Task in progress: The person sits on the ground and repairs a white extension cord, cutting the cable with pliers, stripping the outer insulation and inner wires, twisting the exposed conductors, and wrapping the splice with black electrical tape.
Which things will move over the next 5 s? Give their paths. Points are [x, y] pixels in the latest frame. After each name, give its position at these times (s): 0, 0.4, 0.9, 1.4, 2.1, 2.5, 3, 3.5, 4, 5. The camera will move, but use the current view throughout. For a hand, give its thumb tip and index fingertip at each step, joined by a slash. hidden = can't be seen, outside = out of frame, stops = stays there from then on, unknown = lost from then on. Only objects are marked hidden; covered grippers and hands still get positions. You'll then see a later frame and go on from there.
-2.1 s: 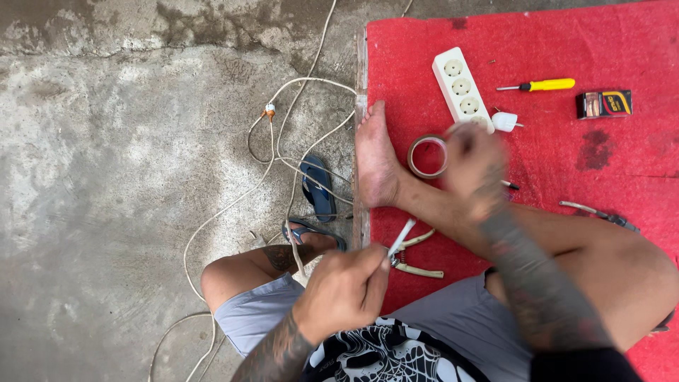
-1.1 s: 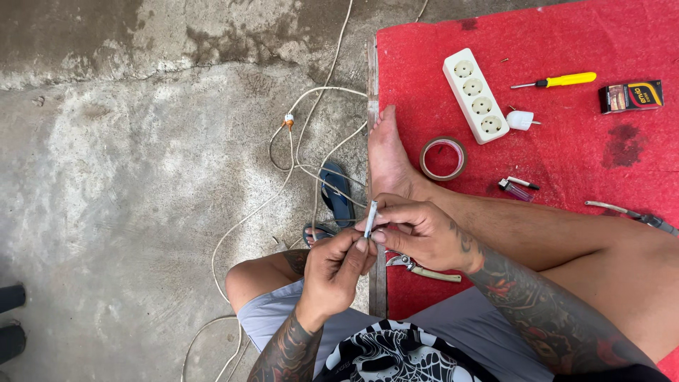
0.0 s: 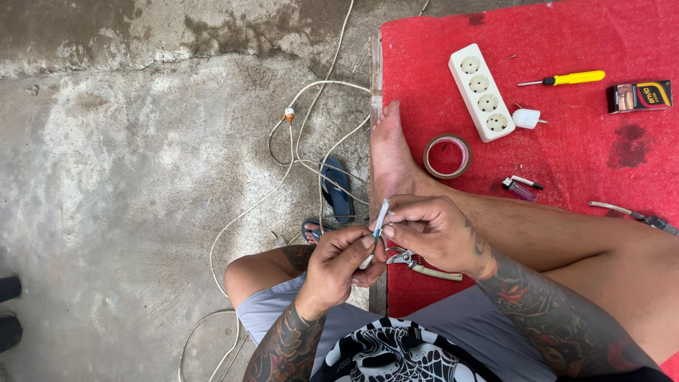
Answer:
white electrical cable: [378, 229] [378, 228] [380, 225] [400, 233] [402, 254] [381, 256] [365, 229] [366, 227] stops
left hand: [369, 238]/[381, 257] [370, 237]/[382, 255] [370, 233]/[383, 253] [393, 246]/[407, 254] [407, 266]/[398, 266] [381, 263]/[370, 268] [368, 240]/[372, 235] [365, 241]/[369, 230] [373, 237]/[375, 226] [370, 235]/[377, 238]
right hand: [385, 231]/[375, 234] [388, 231]/[377, 229] [389, 228]/[387, 220] [423, 195]/[414, 179] [407, 257]/[414, 253] [381, 246]/[386, 250] [406, 206]/[399, 190] [376, 229]/[381, 198] [384, 235]/[379, 214] [383, 229]/[374, 221]

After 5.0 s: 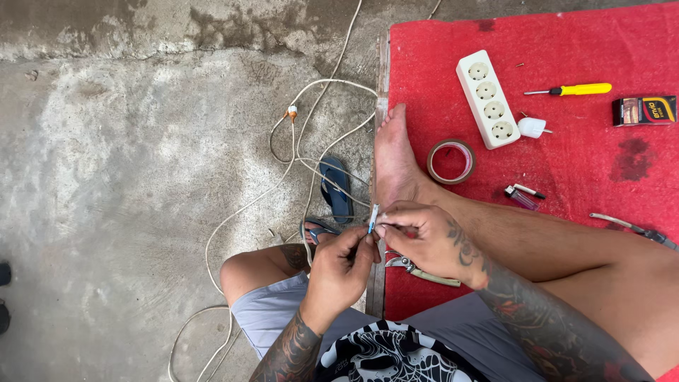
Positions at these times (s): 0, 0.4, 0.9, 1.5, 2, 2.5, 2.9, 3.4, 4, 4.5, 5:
white electrical cable: [370, 228] [372, 235] [377, 238] [381, 235] [377, 243] [374, 248] [360, 243] [367, 252] [340, 230] [320, 237] [287, 270]
small grey insulation piece: hidden hidden hidden hidden hidden hidden hidden hidden [379, 284] [392, 169] [392, 169]
left hand: [370, 238]/[377, 241] [370, 246]/[377, 260] [375, 248]/[381, 265] [379, 247]/[387, 256] [372, 254]/[366, 254] [371, 262]/[362, 265] [357, 257]/[354, 253] [364, 264]/[353, 268] [346, 245]/[360, 231] [320, 237]/[322, 236] [277, 243]/[286, 236]
right hand: [383, 232]/[374, 223] [384, 238]/[379, 232] [385, 238]/[374, 238] [393, 235]/[380, 208] [390, 251]/[380, 230] [386, 254]/[382, 239] [389, 240]/[381, 224] [389, 263]/[383, 244] [390, 274]/[388, 277] [342, 227]/[333, 216] [297, 231]/[303, 238]

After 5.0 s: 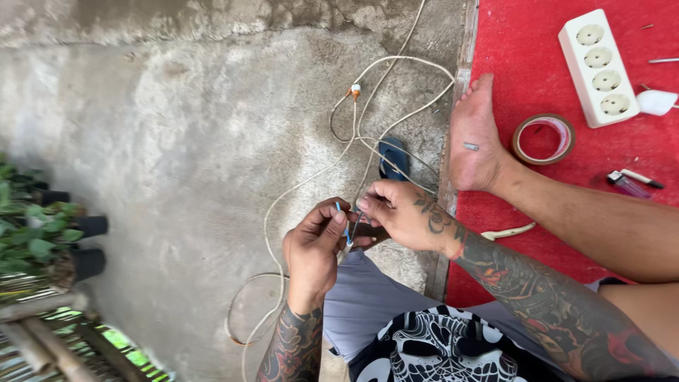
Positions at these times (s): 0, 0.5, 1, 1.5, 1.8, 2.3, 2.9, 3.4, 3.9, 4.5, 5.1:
white electrical cable: [348, 242] [360, 243] [359, 235] [394, 237] [384, 230] [427, 258] [429, 260] [437, 262] [435, 258] [438, 264] [439, 269]
cream-handled cutting pliers: [499, 233] [499, 233] [499, 233] [476, 239] [476, 244] [574, 255] [596, 269] [594, 275] [606, 262] [593, 268] [600, 274]
left hand: [341, 214]/[350, 208] [341, 216]/[347, 214] [351, 210]/[356, 211] [399, 240]/[395, 214] [382, 236]/[384, 226] [413, 270]/[415, 258] [414, 274]/[412, 264] [424, 274]/[421, 261] [421, 271]/[421, 259] [424, 277]/[423, 260] [430, 281]/[426, 267]
right hand: [360, 204]/[365, 212] [399, 206]/[396, 210] [496, 52]/[462, 50] [478, 61]/[469, 64] [487, 63]/[459, 67] [632, 292]/[586, 223] [617, 321]/[601, 232] [602, 323]/[588, 235] [611, 306]/[605, 222] [615, 324]/[605, 241] [627, 334]/[618, 247]

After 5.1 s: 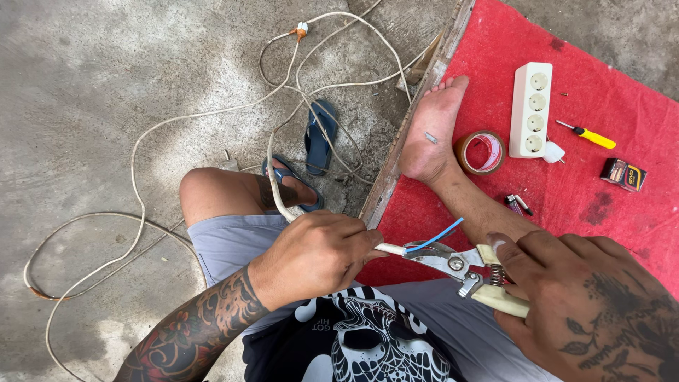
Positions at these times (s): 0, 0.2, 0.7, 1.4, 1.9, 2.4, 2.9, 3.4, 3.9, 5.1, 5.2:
white electrical cable: [389, 248] [388, 252] [360, 270] [405, 223] [404, 211] [406, 200] [385, 173] [386, 173] [399, 184] [395, 197] [394, 197]
cream-handled cutting pliers: [473, 271] [479, 274] [462, 276] [487, 265] [481, 246] [474, 229] [422, 209] [405, 220] [406, 229] [401, 223] [400, 222]
left hand: [376, 258]/[377, 244] [370, 258]/[374, 244] [338, 261]/[355, 253] [386, 242]/[403, 222] [392, 227]/[398, 219] [397, 216]/[401, 210] [382, 192]/[389, 189] [370, 196]/[371, 189] [377, 203]/[377, 190] [374, 213]/[355, 224] [373, 212]/[354, 224]
right hand: [502, 319]/[509, 253] [503, 314]/[507, 247] [497, 316]/[489, 248] [524, 287]/[534, 249] [497, 262]/[518, 221] [482, 246]/[506, 200] [409, 233]/[456, 188] [391, 245]/[408, 207] [397, 251]/[402, 218] [394, 229]/[409, 182] [391, 231]/[411, 186]

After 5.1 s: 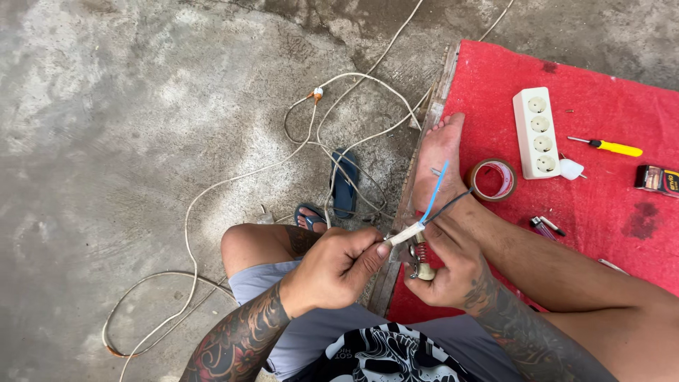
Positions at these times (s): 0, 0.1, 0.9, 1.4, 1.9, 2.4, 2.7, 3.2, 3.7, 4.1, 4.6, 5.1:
white electrical cable: [405, 233] [404, 233] [406, 223] [416, 239] [464, 277] [480, 227] [474, 222] [464, 239] [458, 233] [389, 209] [339, 189] [369, 206]
cream-handled cutting pliers: [418, 257] [417, 256] [422, 245] [446, 262] [486, 289] [486, 272] [478, 263] [485, 269] [485, 258] [475, 244] [404, 271] [411, 272]
left hand: [387, 250]/[371, 262] [386, 249]/[371, 262] [387, 243]/[373, 258] [412, 266]/[410, 272] [448, 298]/[446, 307] [463, 251]/[461, 235] [454, 245]/[453, 226] [457, 261]/[452, 268] [452, 252]/[455, 270] [387, 223]/[382, 211] [338, 208]/[349, 219] [366, 222]/[373, 217]
right hand: [414, 263]/[419, 217] [412, 266]/[422, 220] [414, 252]/[419, 204] [441, 280]/[445, 231] [484, 290]/[475, 254] [472, 282]/[494, 277] [460, 268]/[485, 269] [483, 286]/[489, 249] [478, 273]/[485, 231] [457, 250]/[468, 233] [414, 283]/[377, 273] [431, 278]/[378, 294]

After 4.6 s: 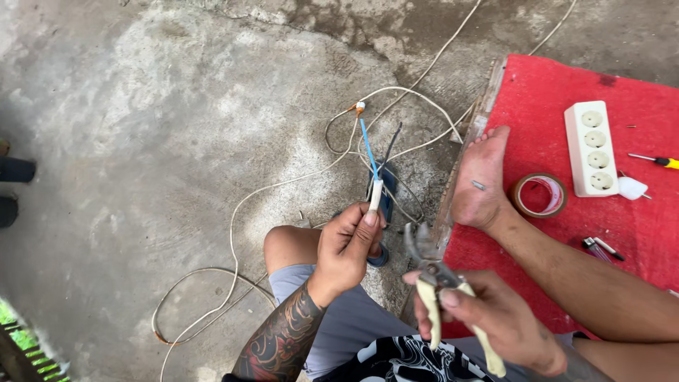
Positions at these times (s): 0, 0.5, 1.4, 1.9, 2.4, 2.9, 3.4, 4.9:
white electrical cable: [376, 196] [405, 214] [411, 208] [417, 210] [433, 203] [430, 278] [436, 208] [418, 200]
cream-handled cutting pliers: [438, 282] [445, 283] [422, 270] [422, 273] [436, 256] outside [439, 261] [429, 232]
left hand: [374, 214]/[384, 226] [401, 229]/[408, 226] [408, 226]/[412, 230] [411, 227]/[419, 220] [426, 233]/[427, 211] [421, 280]/[424, 261] [428, 231]/[435, 216] [417, 231]/[411, 197]
right hand: [448, 295]/[409, 283] [466, 290]/[410, 302] [439, 270]/[433, 281] [442, 269]/[431, 292] [451, 254]/[438, 269] [447, 200]/[477, 114] [461, 260]/[449, 277] [438, 234]/[431, 248]

